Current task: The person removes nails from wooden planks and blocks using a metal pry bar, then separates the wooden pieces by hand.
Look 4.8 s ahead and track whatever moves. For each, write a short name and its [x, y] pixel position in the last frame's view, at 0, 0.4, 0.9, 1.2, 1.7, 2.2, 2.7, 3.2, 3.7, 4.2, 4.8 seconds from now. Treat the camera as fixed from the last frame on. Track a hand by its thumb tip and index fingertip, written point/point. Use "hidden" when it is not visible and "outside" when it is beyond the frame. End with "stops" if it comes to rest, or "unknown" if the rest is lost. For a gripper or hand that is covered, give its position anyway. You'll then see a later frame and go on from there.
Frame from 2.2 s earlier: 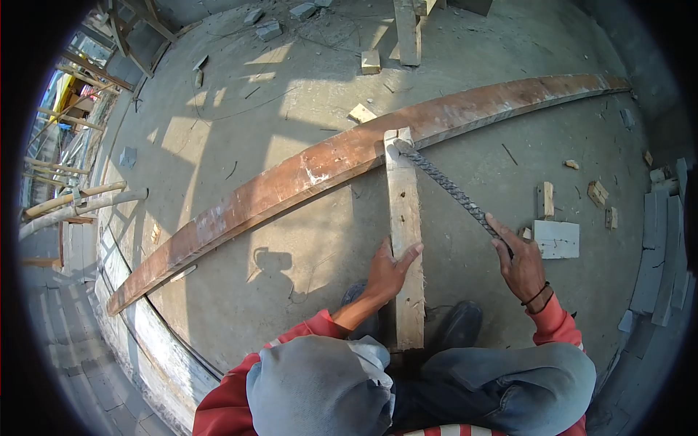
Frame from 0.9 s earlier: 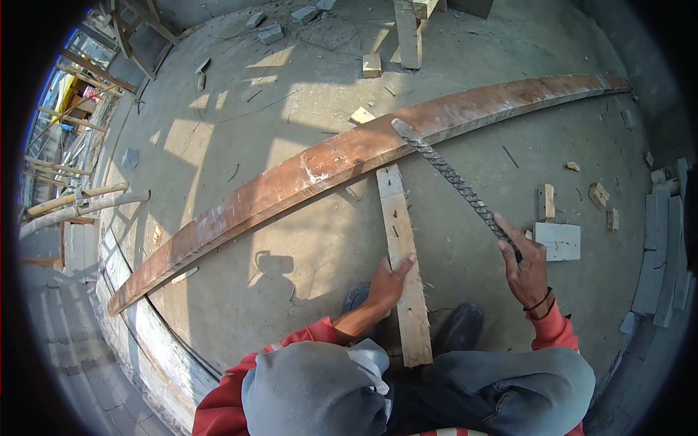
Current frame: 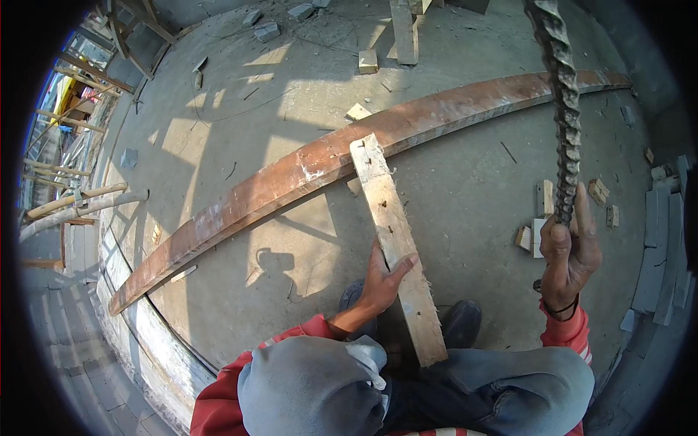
ribbed metal pry bar: [568, 147] [489, 142] [474, 163] [449, 203] [519, 192] [477, 204] [489, 204] [462, 200] [431, 216] [428, 215] [610, 256]
short pale wooden plank with nails: [398, 246] [397, 250] [400, 250] [407, 266] [412, 253] [385, 215] [391, 209] [374, 208] [369, 206] [368, 204] [425, 216]
left hand: [411, 254]/[392, 229] [411, 258]/[397, 236] [413, 256]/[398, 233] [413, 255]/[402, 239] [419, 266]/[413, 245] [396, 211]/[380, 201] [394, 209]/[382, 198] [387, 210]/[375, 202] [386, 214]/[375, 202] [384, 211]/[371, 201] [412, 234]/[405, 192]
right hand: [554, 225]/[570, 181] [515, 210]/[521, 167] [502, 220]/[501, 180] [477, 228]/[471, 196] [524, 250]/[527, 224] [499, 258]/[503, 231] [499, 257]/[504, 231] [492, 254]/[491, 224] [473, 251]/[466, 222] [468, 253]/[461, 224] [607, 256]/[586, 256]

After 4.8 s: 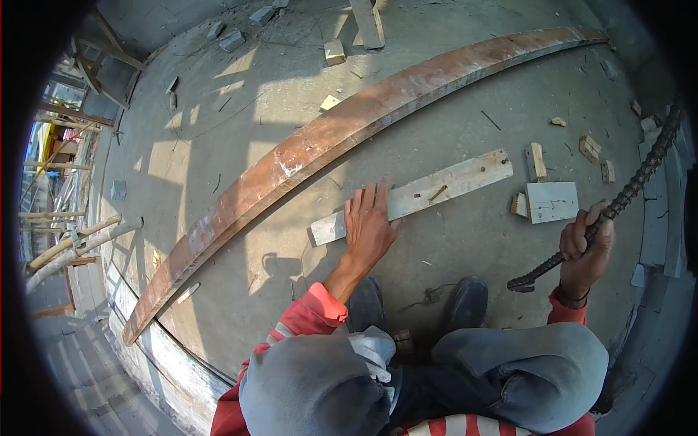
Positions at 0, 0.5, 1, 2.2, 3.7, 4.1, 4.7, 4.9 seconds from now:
ribbed metal pry bar: [611, 211] [603, 190] [590, 182] [630, 262] [545, 95] [556, 121] [586, 143] [601, 176]
short pale wooden plank with nails: [412, 196] [412, 205] [437, 205] [457, 201] [464, 192] stops
left hand: [401, 216]/[386, 175] [404, 225]/[400, 192] [428, 229]/[414, 195] [451, 216]/[435, 198] [517, 145]/[505, 150] [516, 167]/[505, 166] [606, 157]/[586, 152] [610, 197]/[595, 179]
right hand: [608, 212]/[586, 215] [609, 190]/[578, 193] [638, 172]/[598, 161] [658, 271]/[615, 256] unknown

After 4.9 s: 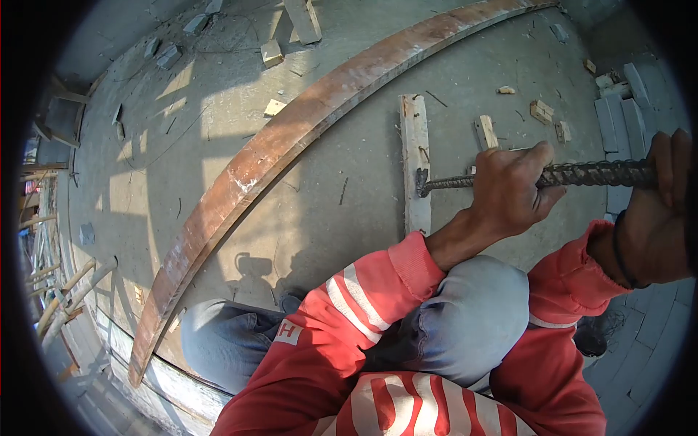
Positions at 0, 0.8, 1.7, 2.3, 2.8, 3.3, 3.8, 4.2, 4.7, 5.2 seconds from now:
ribbed metal pry bar: [545, 175] [560, 186] [525, 264] [499, 233] [470, 264] [455, 282] [459, 284] [447, 275] [472, 276] [474, 284]
left hand: [560, 182]/[543, 167] [461, 125]/[458, 114] [456, 126]/[454, 120] [439, 121]/[439, 115] [463, 125]/[463, 117] [472, 129]/[478, 126] [466, 126]/[463, 121] [448, 122]/[445, 116] [440, 141]/[437, 133] [442, 143]/[435, 135]

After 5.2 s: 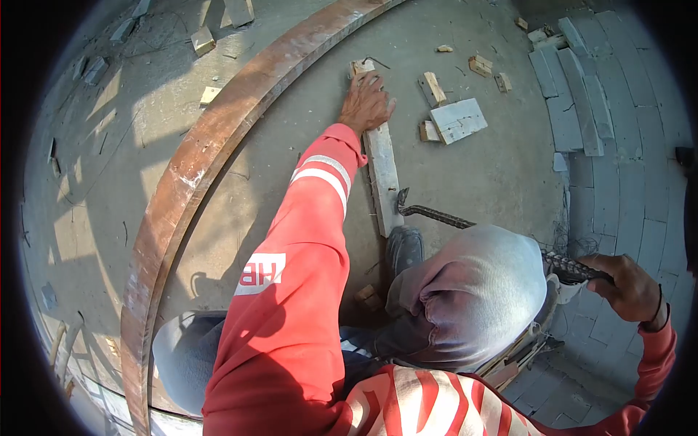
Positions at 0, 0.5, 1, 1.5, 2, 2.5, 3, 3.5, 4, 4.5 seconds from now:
ribbed metal pry bar: [469, 226] [501, 169] [530, 231] [527, 318] [518, 323] [493, 348] [410, 229] [417, 239] [421, 238] [416, 242]
short pale wooden plank with nails: [380, 150] [380, 150] [380, 150] [380, 150] [380, 150] [380, 150] [380, 150] [380, 150] [399, 146] [381, 147]
left hand: [394, 100]/[384, 95] [388, 99]/[380, 95] [399, 97]/[390, 94] [422, 97]/[414, 93] [430, 97]/[411, 93] [422, 95]/[406, 94] [420, 97]/[404, 94] [405, 92]/[388, 90] [424, 95]/[407, 91] [399, 98]/[387, 92]
right hand: [591, 279]/[583, 256] [598, 157]/[580, 149] [606, 267]/[597, 245] [554, 359]/[549, 332] [544, 369]/[540, 327] [503, 371]/[505, 342] [488, 376]/[493, 345] [480, 360]/[484, 336] [478, 357]/[481, 338] [463, 359]/[468, 346]

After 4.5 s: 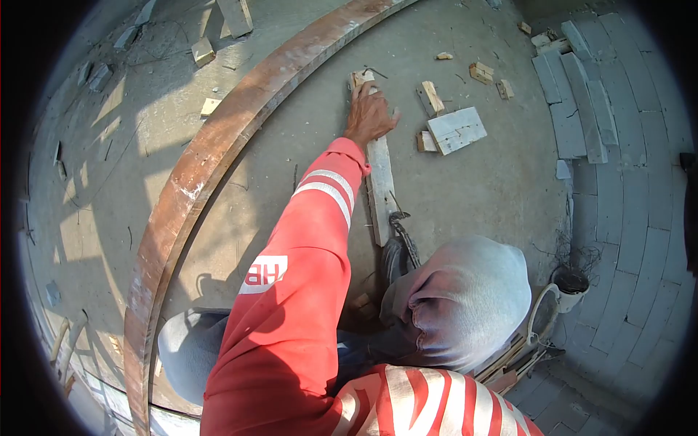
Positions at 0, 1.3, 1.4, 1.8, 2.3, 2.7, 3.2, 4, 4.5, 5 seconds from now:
ribbed metal pry bar: [412, 252] [501, 193] [499, 174] [472, 100] [459, 77] [457, 70] [473, 110] [467, 150] [482, 194] [487, 188]
left hand: [395, 110]/[383, 103] [367, 129]/[377, 99] [365, 132]/[377, 99] [363, 139]/[377, 100] [363, 139]/[375, 100] [362, 138]/[374, 99] [367, 140]/[379, 98] [363, 140]/[378, 99] [390, 109]/[392, 87] [422, 81]/[422, 70]
right hand: [456, 369]/[461, 356] [586, 214]/[570, 194] [593, 180]/[572, 162] [568, 65]/[538, 53] [542, 20]/[514, 17] [553, 23]/[529, 18] [576, 109]/[573, 98] [576, 198]/[550, 175] [575, 278]/[554, 234] [569, 283]/[552, 228]

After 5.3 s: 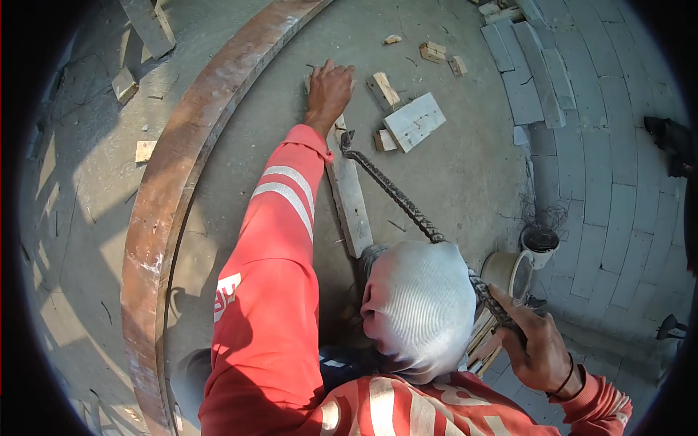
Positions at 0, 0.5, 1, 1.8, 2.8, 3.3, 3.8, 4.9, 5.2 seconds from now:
ribbed metal pry bar: [431, 232] [396, 217] [392, 209] [536, 203] [380, 9] [455, 30] [506, 104] [453, 144] [465, 164]
bent rusty nail: [347, 134] [347, 137] [345, 136] [259, 170] stops
left hand: [354, 79]/[351, 66] [353, 85]/[353, 75] [338, 139]/[347, 129] [369, 183]/[324, 152] [364, 190]/[328, 161] [366, 189]/[334, 156] [366, 188]/[333, 155] [546, 198]/[525, 177] [545, 211]/[527, 194]
right hand: [506, 332]/[497, 287] [464, 335]/[460, 307] [453, 301]/[449, 278] [617, 191]/[592, 192] unknown

